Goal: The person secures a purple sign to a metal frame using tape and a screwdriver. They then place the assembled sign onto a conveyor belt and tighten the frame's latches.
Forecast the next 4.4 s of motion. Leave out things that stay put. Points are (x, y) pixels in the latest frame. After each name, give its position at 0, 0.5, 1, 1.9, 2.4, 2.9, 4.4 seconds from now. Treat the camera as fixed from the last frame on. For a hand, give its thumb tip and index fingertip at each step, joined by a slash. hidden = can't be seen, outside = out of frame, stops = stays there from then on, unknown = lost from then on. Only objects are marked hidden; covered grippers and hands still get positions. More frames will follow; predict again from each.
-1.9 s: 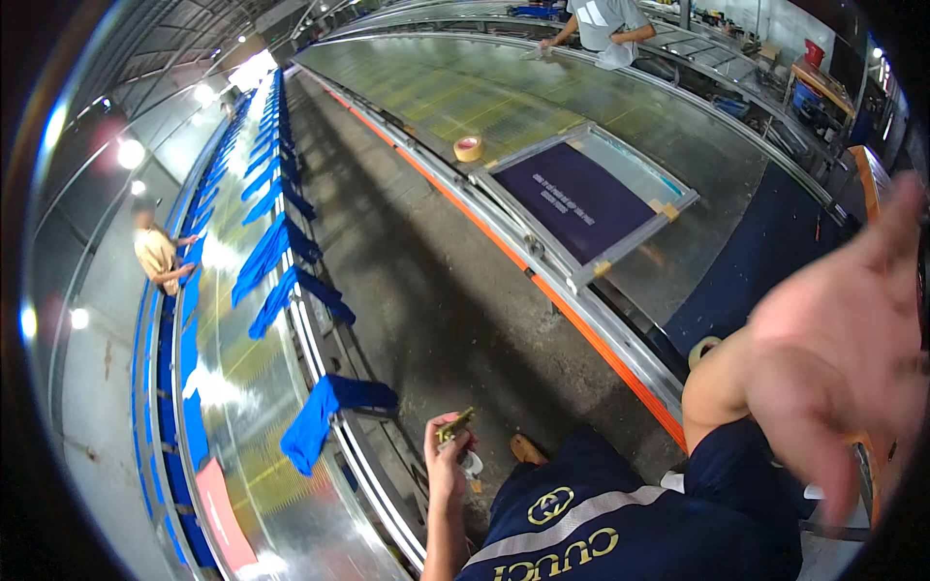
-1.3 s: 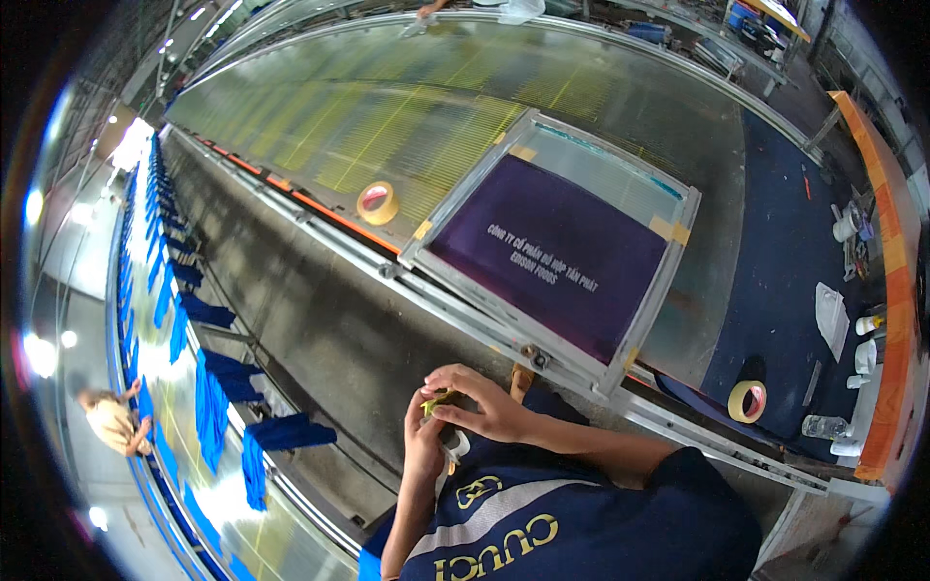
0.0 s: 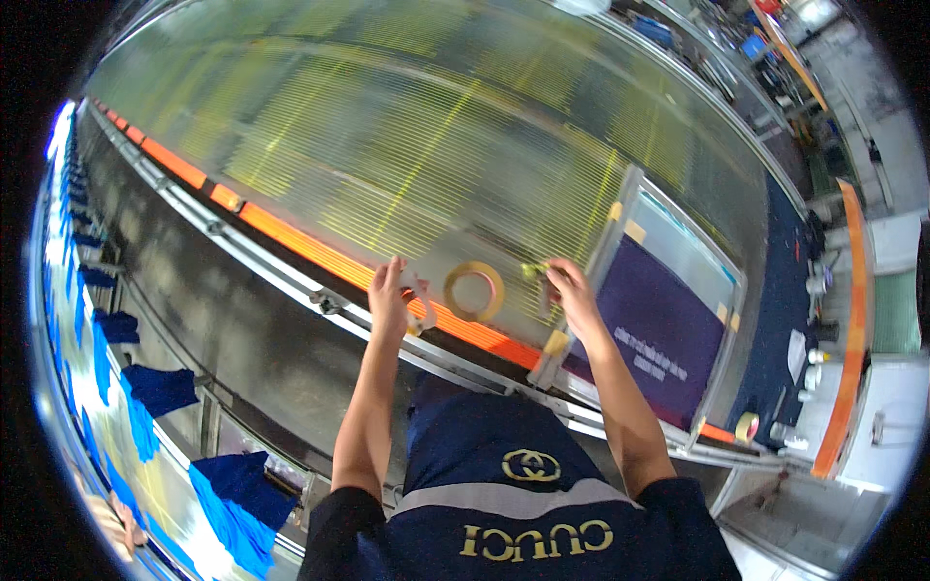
brass bracket with steel tab: (541, 277) (517, 312) (479, 442) (463, 484) (425, 506) (408, 498) (373, 536)
silver U-shaped metal clamp: (417, 302) (400, 273) stops
left hand: (399, 257)/(408, 263) (473, 288)/(472, 282) (487, 451)/(477, 446) (437, 508)/(429, 496) (435, 511)/(430, 496) (417, 509)/(413, 496) (372, 547)/(364, 522)
right hand: (549, 271)/(545, 265) (528, 313)/(524, 306) (495, 444)/(492, 437) (445, 483)/(469, 483) (438, 506)/(445, 510) (431, 497)/(432, 500) (440, 481)/(447, 480)

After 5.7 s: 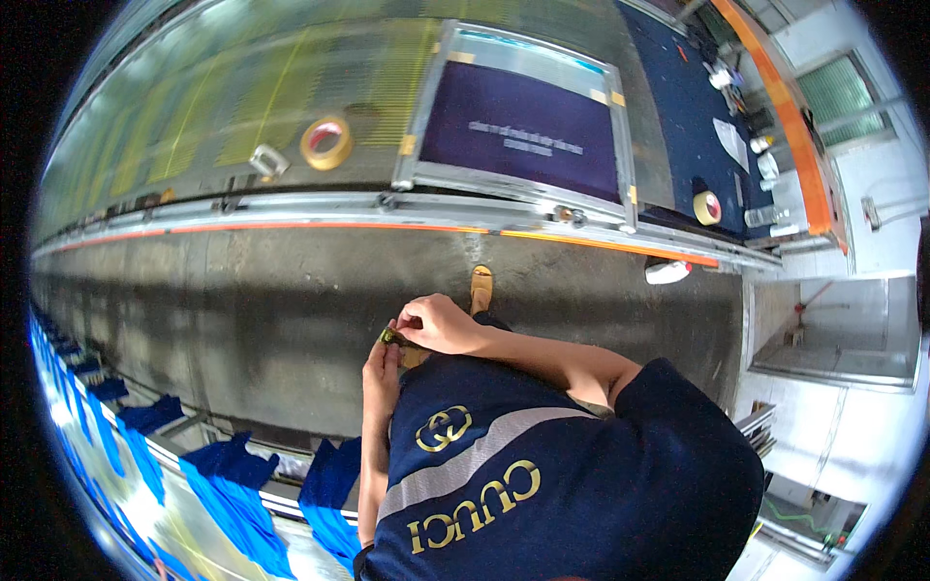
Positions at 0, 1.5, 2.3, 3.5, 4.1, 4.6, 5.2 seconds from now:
purple printing screen in metal frame: (523, 123) (523, 123) (513, 101) (116, 465) (103, 491) (99, 475) (124, 520)
brass bracket with steel tab: (392, 334) (530, 225) (665, 181) (194, 188) (145, 222) (143, 191) (250, 133)
left hand: (393, 345)/(393, 328) (445, 227)/(435, 213) (412, 179)/(382, 188) (342, 563)/(327, 568) (332, 566)/(319, 574) (326, 560)/(314, 561) (336, 547)/(314, 559)
right hand: (403, 333)/(405, 326) (535, 219)/(524, 225) (676, 173)/(660, 169) (171, 212)/(199, 140) (108, 224)/(147, 163) (96, 194)/(154, 107) (211, 66)/(221, 67)

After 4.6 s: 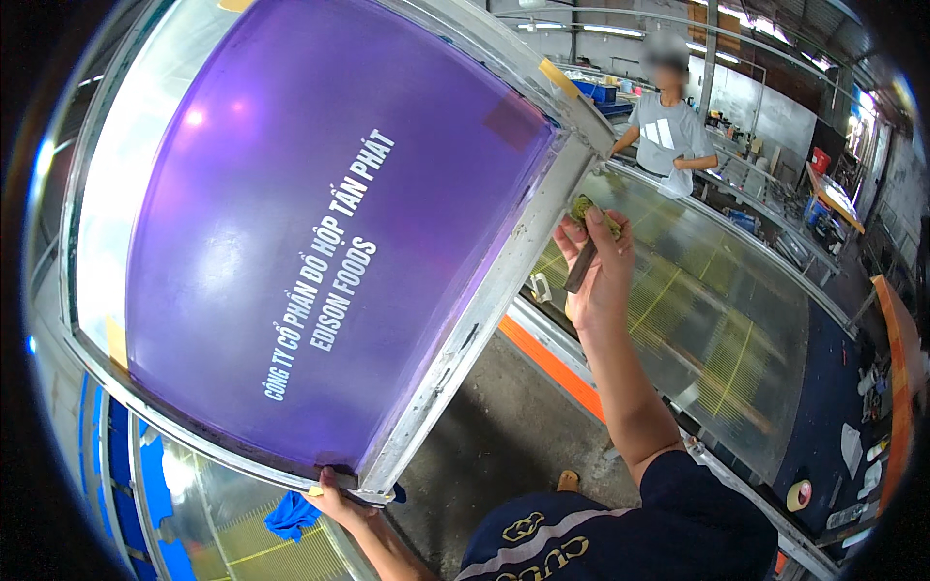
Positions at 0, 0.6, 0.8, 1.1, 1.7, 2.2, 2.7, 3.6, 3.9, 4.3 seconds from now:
purple printing screen in metal frame: (312, 240) (304, 264) (313, 269) (344, 273) (366, 233) (370, 232) (385, 248) (392, 304) stops
brass bracket with steel tab: (593, 225) (601, 248) (588, 285) (598, 272) (590, 246) (587, 249) (595, 264) (562, 283) (569, 287) (539, 334)
left hand: (321, 468)/(306, 460) (372, 458)/(339, 446) (371, 456)/(341, 442) (369, 457)/(346, 456) (360, 453)/(325, 441) (365, 447)/(330, 434) (359, 451)/(338, 439) (388, 466)/(368, 453) (382, 470)/(362, 455) (378, 454)/(353, 441)
right hand: (594, 210)/(605, 209) (611, 213)/(608, 215) (586, 256)/(588, 248) (591, 276)/(600, 253) (606, 238)/(610, 221) (598, 251)/(606, 223) (612, 245)/(622, 240) (566, 294)/(568, 280) (572, 299)/(582, 299) (540, 345)/(557, 356)

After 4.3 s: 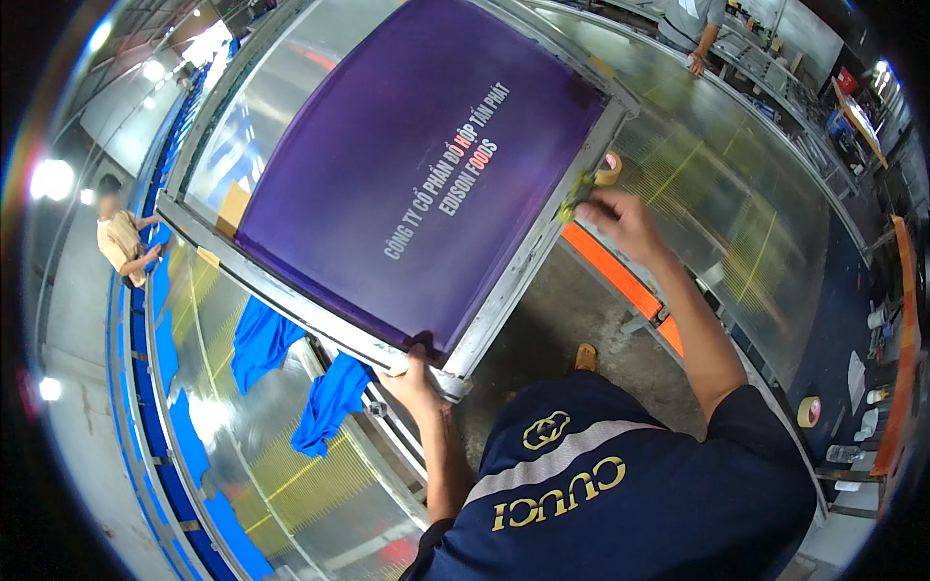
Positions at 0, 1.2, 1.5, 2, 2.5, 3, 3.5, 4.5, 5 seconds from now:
purple printing screen in metal frame: (407, 174) (317, 202) (329, 195) (443, 114) (485, 79) (465, 84) (421, 133) (452, 342) (427, 338)
brass bracket with steel tab: (575, 199) (395, 268) (405, 261) (491, 168) (526, 130) (526, 146) (515, 176) (547, 366) (519, 397)
silver U-shaped metal clamp: hidden (566, 181) (572, 202) (569, 201) hidden hidden hidden (608, 266) (656, 298)
left hand: (415, 342)/(386, 333) (337, 354)/(333, 358) (344, 347)/(340, 352) (398, 205)/(393, 206) (425, 141)/(417, 140) (431, 170)/(415, 163) (424, 247)/(405, 247) (469, 436)/(438, 445) (443, 450)/(442, 459)
right hand: (578, 211)/(594, 223) (582, 201)/(576, 199) (566, 230)/(568, 217) (604, 213)/(612, 204) (589, 385)/(596, 399) (602, 340)/(601, 346) (594, 319)/(592, 323) (613, 285)/(615, 284) (622, 273)/(623, 271)

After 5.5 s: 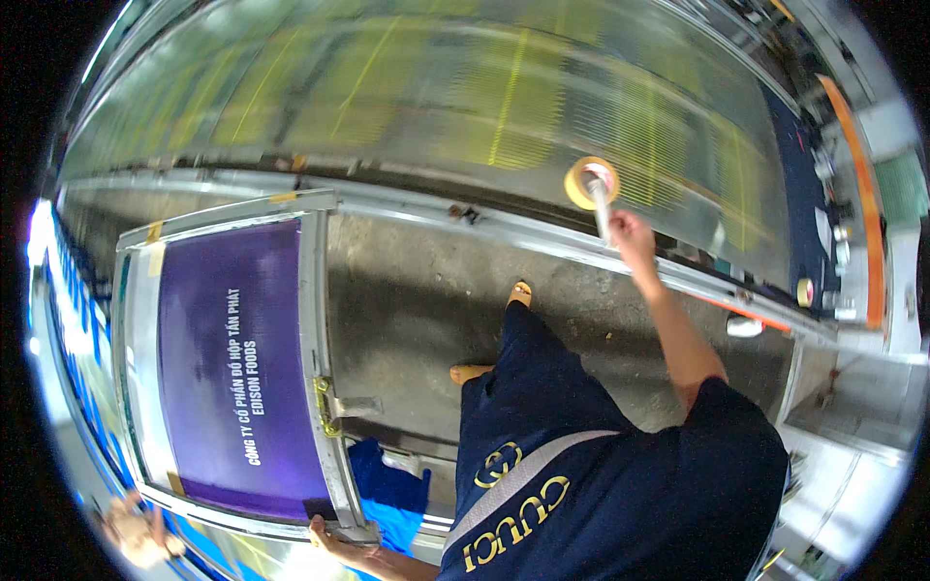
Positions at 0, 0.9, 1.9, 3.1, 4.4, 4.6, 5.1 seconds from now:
purple printing screen in metal frame: (232, 370) (329, 254) (440, 270) (448, 261) (155, 385) (202, 524) outside
brass bracket with steel tab: (328, 407) (396, 353) (420, 376) (440, 378) (276, 432) (267, 529) outside
silver U-shaped metal clamp: (600, 208) (654, 261) (654, 261) (654, 261) hidden hidden hidden
yellow tape roll: (591, 183) (653, 309) (643, 312) (643, 312) hidden hidden hidden
left hand: (315, 519)/(315, 512) (277, 407)/(261, 393) (327, 319)/(310, 302) (437, 420)/(439, 369) (234, 455)/(242, 449) (297, 546)/(304, 539) outside
right hand: (607, 221)/(606, 220) (665, 312)/(669, 306) (577, 296)/(596, 287) (579, 303)/(599, 289) (128, 228)/(127, 175) (102, 450)/(91, 421) (262, 544)/(229, 523)

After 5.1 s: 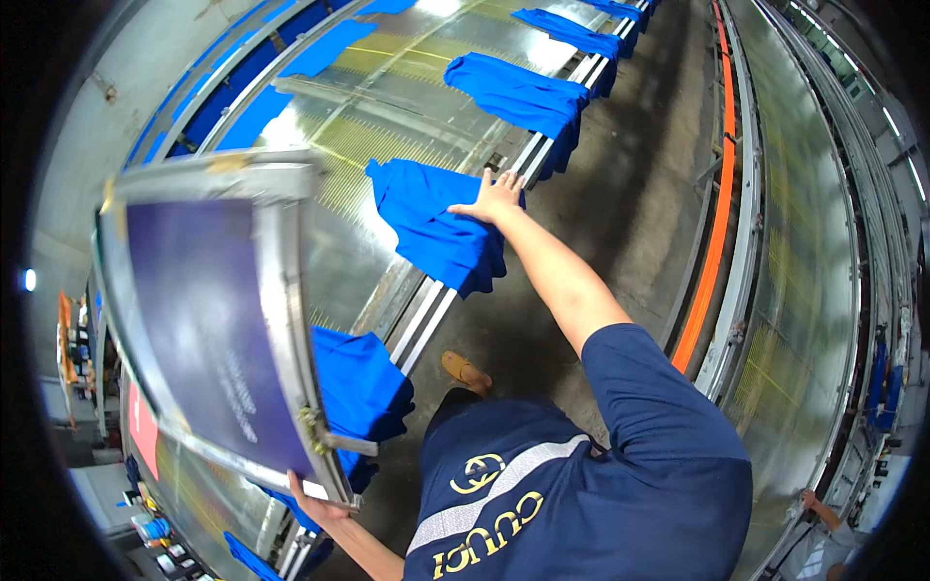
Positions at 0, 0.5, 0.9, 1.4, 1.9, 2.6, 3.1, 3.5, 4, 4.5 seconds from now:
purple printing screen in metal frame: (211, 320) (216, 257) (303, 197) (399, 175) (397, 183) (403, 192) (411, 199) (414, 197) (414, 202) (396, 184)
brass bracket with steel tab: (317, 433) (305, 349) (396, 265) (470, 218) (470, 223) (473, 215) (480, 210) (485, 204) (486, 202) (459, 187)
left hand: (290, 473)/(299, 456) (305, 392)/(315, 378) (357, 320)/(360, 316) (376, 264)/(366, 272) (378, 273)/(359, 290) (506, 233)/(461, 210) (504, 222)/(481, 208) (509, 216)/(484, 197) (511, 215)/(487, 200) (375, 284)/(339, 285)
right hand: (451, 212)/(495, 166) (483, 151)/(482, 147) (560, 74)/(565, 66) (463, 108)/(464, 98) (469, 121)/(470, 105) (460, 124)/(456, 105) stops

